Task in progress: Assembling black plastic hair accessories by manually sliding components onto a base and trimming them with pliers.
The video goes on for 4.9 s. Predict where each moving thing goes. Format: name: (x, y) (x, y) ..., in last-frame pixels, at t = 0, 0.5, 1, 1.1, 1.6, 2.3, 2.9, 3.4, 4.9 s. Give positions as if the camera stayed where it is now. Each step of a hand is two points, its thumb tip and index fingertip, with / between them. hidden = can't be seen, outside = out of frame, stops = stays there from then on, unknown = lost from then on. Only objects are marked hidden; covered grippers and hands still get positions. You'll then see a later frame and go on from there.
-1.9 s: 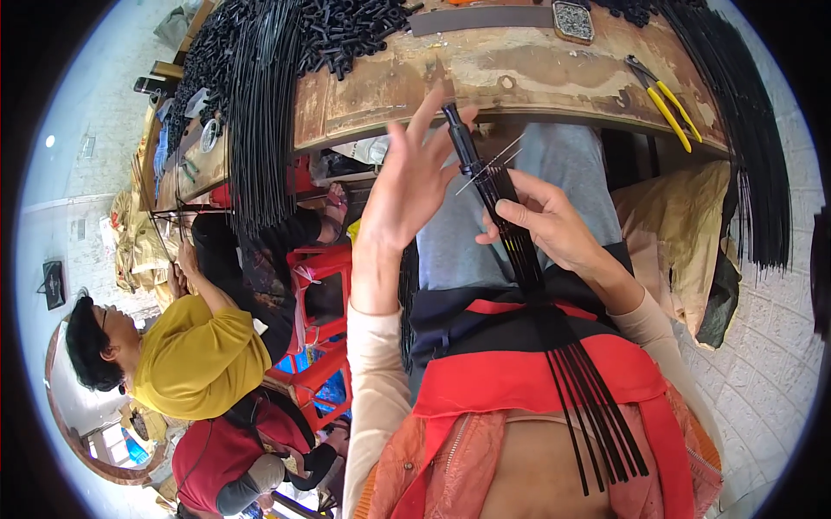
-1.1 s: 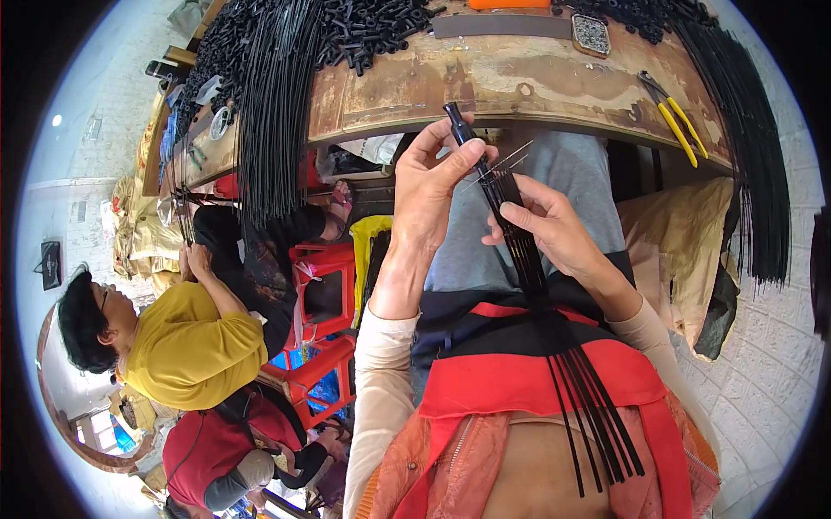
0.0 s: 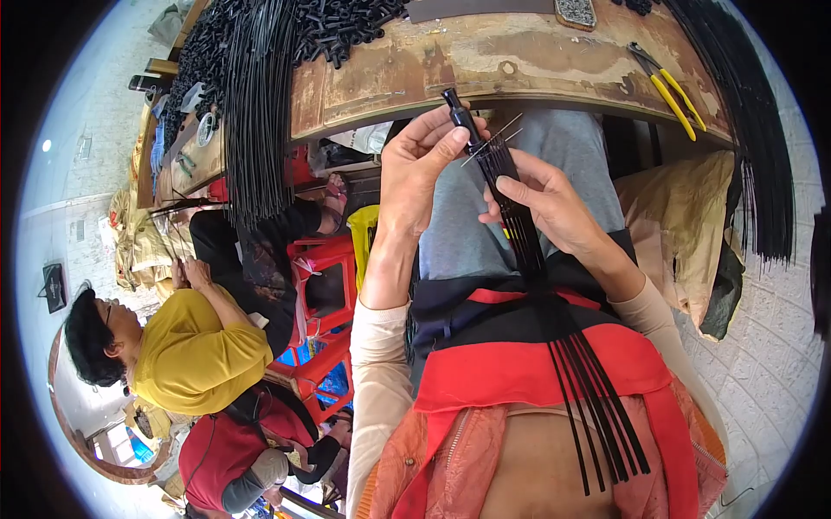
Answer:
black rib bundle with tubular hub and wire: (517, 223) (514, 225) (511, 227) (511, 221) (488, 201) (475, 189) (471, 186) stops
left hand: (463, 132)/(464, 107) (470, 169)/(421, 113) (461, 167)/(445, 103) (470, 159)/(459, 113) (444, 164)/(430, 131) (432, 148)/(431, 117) (427, 152)/(430, 117) (428, 142)/(433, 113) (452, 129)/(438, 113)

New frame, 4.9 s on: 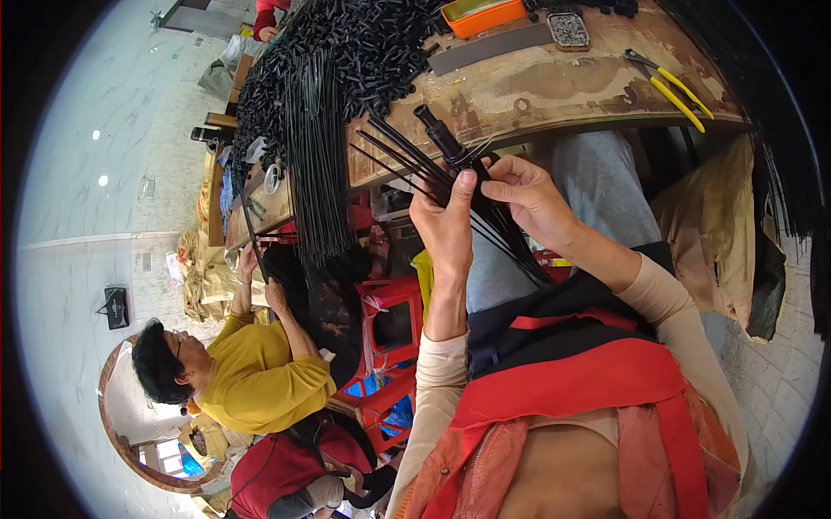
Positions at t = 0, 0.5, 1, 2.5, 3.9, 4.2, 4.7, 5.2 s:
black rib bundle with tubular hub and wire: (493, 214) (493, 217) (494, 218) (494, 223) (497, 235) (504, 235) (506, 179) (511, 200)
yellow-handled pliers: (665, 82) (665, 82) (665, 82) (665, 82) (665, 82) (665, 82) (668, 80) (611, 200)
left hand: (473, 170)/(462, 157) (475, 170)/(463, 161) (469, 173)/(457, 161) (466, 179)/(463, 166) (484, 194)/(490, 189) (493, 196)/(504, 193) (529, 189)/(531, 174) (542, 188)/(542, 176)
right hand: (491, 189)/(493, 176) (487, 192)/(493, 181) (489, 193)/(495, 179) (490, 191)/(485, 181) (491, 210)/(474, 205) (499, 204)/(475, 197) (665, 86)/(674, 65) (616, 209)/(587, 172)

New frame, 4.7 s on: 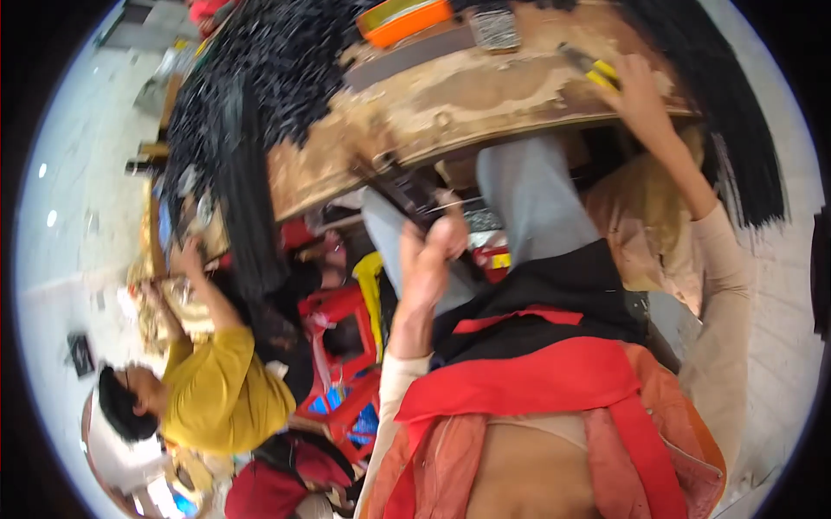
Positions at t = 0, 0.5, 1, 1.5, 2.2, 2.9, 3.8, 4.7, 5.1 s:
black rib bundle with tubular hub and wire: (422, 210) (429, 231) (434, 236) (443, 228) (433, 234) (416, 237) (420, 245) (424, 239) (429, 231)
yellow-handled pliers: (601, 75) (533, 220) (504, 211) (502, 213) (498, 255) (468, 247) (475, 268) (475, 251) (490, 215)
left hand: (445, 219)/(448, 201) (460, 216)/(460, 201) (458, 230)/(455, 182) (459, 222)/(469, 182) (437, 233)/(468, 194) (424, 233)/(452, 194) (433, 243)/(452, 231) (432, 225)/(439, 219) (441, 221)/(445, 225)
right hand: (598, 82)/(608, 59) (542, 225)/(508, 191) (536, 200)/(482, 176) (538, 221)/(529, 179) (530, 278)/(527, 246) (499, 259)/(507, 236) (495, 265)/(521, 274) (491, 252)/(500, 237) (535, 204)/(473, 175)

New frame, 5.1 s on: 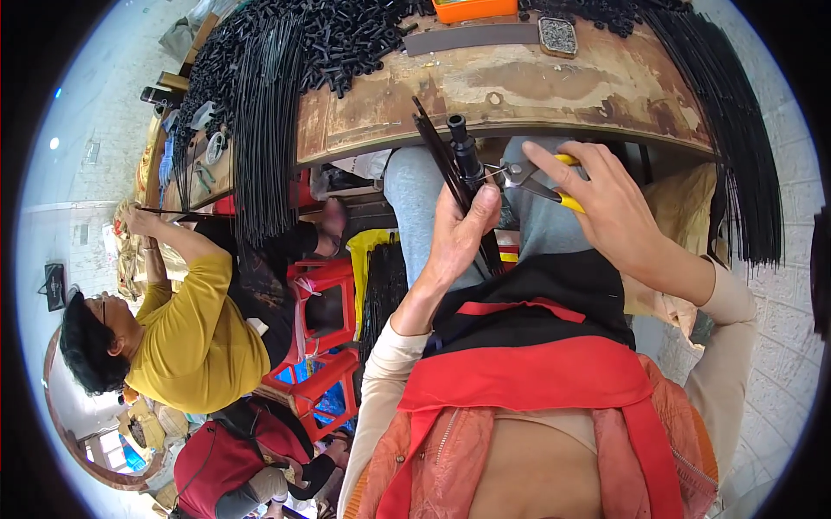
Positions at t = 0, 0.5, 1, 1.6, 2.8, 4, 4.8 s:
black rib bundle with tubular hub and wire: (474, 195) (487, 198) (488, 205) (491, 203) (470, 221) (467, 181) (470, 219)
yellow-handled pliers: (558, 182) (574, 189) (574, 192) (575, 205) (545, 230) (560, 48) (562, 7)
left hand: (491, 186)/(489, 193) (510, 195)/(505, 199) (515, 204)/(505, 203) (516, 204)/(515, 182) (493, 217)/(495, 198) (465, 166)/(484, 166) (477, 202)/(494, 196)
right hand: (579, 193)/(534, 149) (590, 199)/(558, 149) (587, 224)/(581, 171) (588, 240)/(581, 190) (540, 245)/(544, 254) (582, 54)/(569, 41) (562, 25)/(572, 32)

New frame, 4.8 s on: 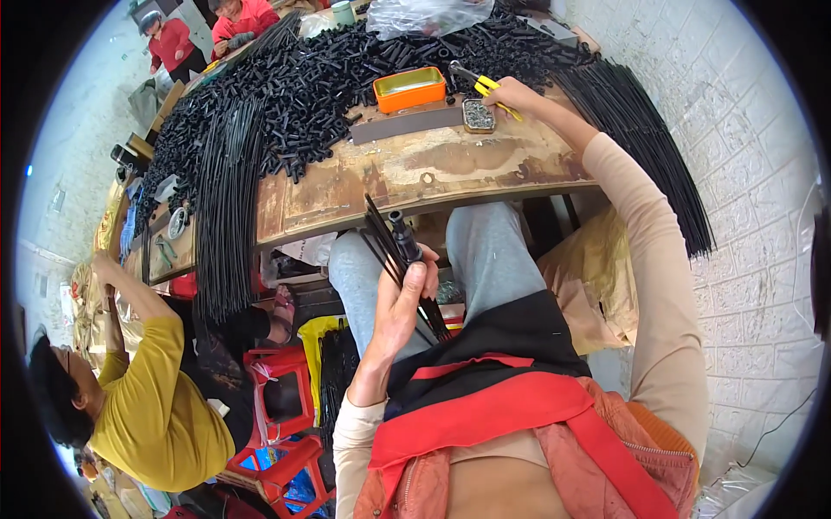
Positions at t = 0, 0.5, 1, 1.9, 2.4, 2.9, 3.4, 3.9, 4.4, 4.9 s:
black rib bundle with tubular hub and wire: (415, 279) (403, 286) (408, 290) (393, 286) (415, 283) (414, 286) (403, 287) (373, 270) (438, 259) (490, 263)
yellow-handled pliers: (484, 86) (457, 184) (454, 220) (480, 260) (484, 275) (481, 272) (481, 273) (480, 187) (506, 158) (506, 158)
left hand: (420, 262)/(434, 258) (382, 264)/(420, 230) (385, 272)/(425, 232) (366, 264)/(423, 237) (392, 263)/(440, 263) (394, 263)/(438, 261) (383, 263)/(431, 256) (315, 229)/(356, 214) (263, 257)/(294, 234) (445, 272)/(465, 285)
right hand: (484, 103)/(493, 108) (447, 216)/(441, 220) (432, 257)/(424, 259) (485, 273)/(495, 276) (490, 287)/(468, 268) (493, 279)/(500, 279) (492, 285)/(479, 275) (486, 206)/(481, 183) (546, 288)/(523, 254) (527, 265)/(525, 227)

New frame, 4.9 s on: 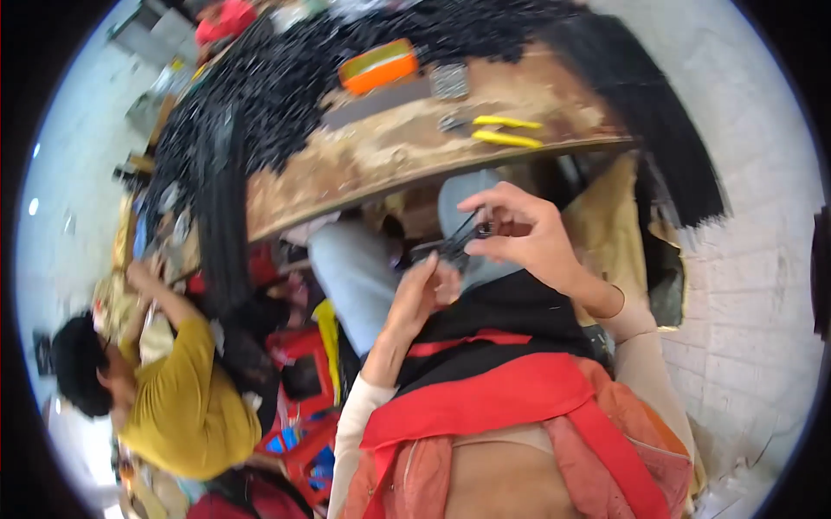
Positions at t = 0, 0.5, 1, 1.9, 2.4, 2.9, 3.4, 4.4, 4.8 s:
black rib bundle with tubular hub and wire: (461, 241) (414, 269) (403, 273) (416, 204) (417, 217) (430, 243) (429, 253) stops
left hand: (425, 251)/(449, 262) (406, 252)/(399, 237) (405, 261)/(388, 257) (409, 184)/(402, 179) (418, 199)/(418, 184) (438, 216)/(443, 180) (441, 223)/(447, 191) (439, 217)/(439, 189) (441, 216)/(436, 195)
right hand: (486, 244)/(480, 203) (412, 251)/(406, 232) (408, 267)/(419, 240) (487, 69)/(486, 64) (450, 94)/(444, 91) (456, 164)/(441, 154) (457, 176)/(444, 169) (452, 176)/(441, 168) (453, 198)/(442, 180)

